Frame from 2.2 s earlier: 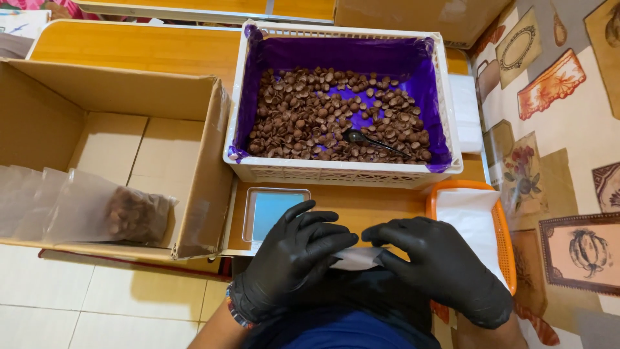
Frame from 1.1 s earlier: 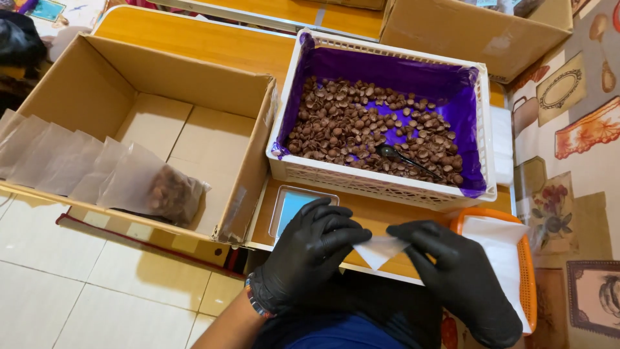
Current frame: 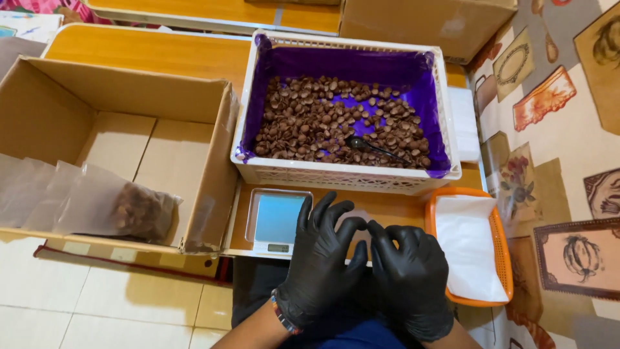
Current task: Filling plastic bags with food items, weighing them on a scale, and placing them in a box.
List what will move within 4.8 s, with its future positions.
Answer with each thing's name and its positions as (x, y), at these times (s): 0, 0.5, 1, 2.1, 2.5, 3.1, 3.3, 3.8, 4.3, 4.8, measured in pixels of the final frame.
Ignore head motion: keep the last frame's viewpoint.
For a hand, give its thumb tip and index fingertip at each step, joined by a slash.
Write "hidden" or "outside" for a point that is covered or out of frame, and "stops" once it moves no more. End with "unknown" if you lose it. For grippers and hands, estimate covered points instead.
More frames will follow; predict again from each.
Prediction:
empty translucent plastic bag: (356, 228) (351, 218) (353, 220) (343, 221) (341, 223) (345, 224) (348, 224) (351, 222) (346, 237) (362, 276)
left hand: (362, 243)/(364, 224) (355, 248)/(351, 235) (352, 251)/(352, 241) (320, 242)/(311, 240) (321, 248)/(315, 247) (321, 242)/(311, 247) (324, 237)/(316, 250) (326, 236)/(320, 243) (330, 243)/(330, 236) (331, 264)/(334, 272)
right hand: (382, 233)/(371, 218) (362, 245)/(361, 235) (356, 254)/(356, 243) (377, 239)/(387, 237) (368, 250)/(374, 247) (372, 241)/(384, 247) (374, 241)/(384, 247) (379, 237)/(388, 242) (370, 247)/(373, 244) (392, 253)/(391, 272)

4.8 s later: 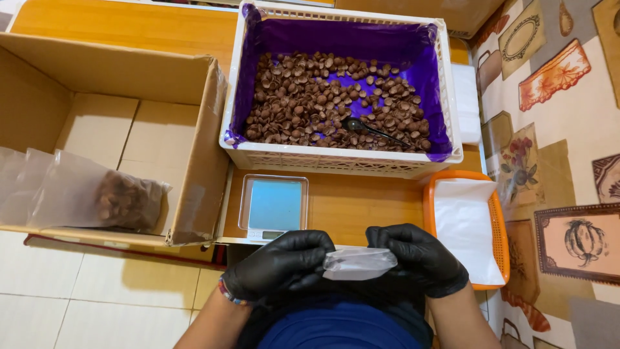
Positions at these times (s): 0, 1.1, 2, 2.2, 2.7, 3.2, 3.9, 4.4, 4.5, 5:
empty translucent plastic bag: (357, 264) (355, 240) (359, 236) (365, 244) (367, 253) (365, 253) (358, 263) (349, 271) (342, 283) (341, 279)
left hand: (325, 252)/(328, 260) (327, 239)/(322, 254) (312, 218)/(313, 206) (354, 244)/(352, 223) (338, 220)/(335, 220) (350, 237)/(350, 237) (341, 235)/(342, 229) (344, 234)/(343, 236) (350, 242)/(344, 241) (345, 249)/(350, 236)
right hand: (389, 241)/(388, 259) (382, 234)/(386, 255) (387, 224)/(392, 236) (386, 230)/(393, 241) (377, 259)/(370, 232) (390, 245)/(378, 212) (372, 239)/(373, 236) (370, 260)/(370, 248) (372, 255)/(373, 250) (378, 252)/(378, 244)

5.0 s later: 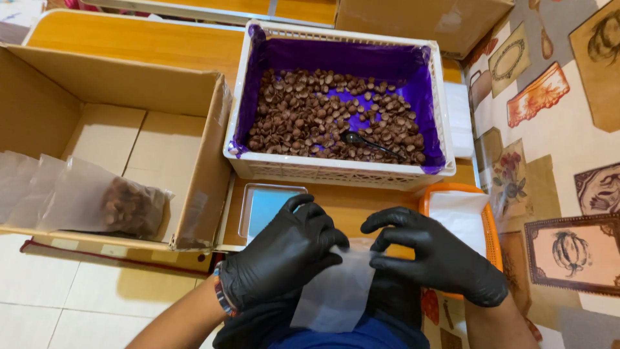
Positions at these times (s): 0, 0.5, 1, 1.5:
empty translucent plastic bag: (337, 289) (347, 275) (350, 246) (349, 269)
left hand: (341, 259)/(346, 247) (357, 253)/(348, 245) (354, 252)/(352, 223) (365, 264)/(358, 258)

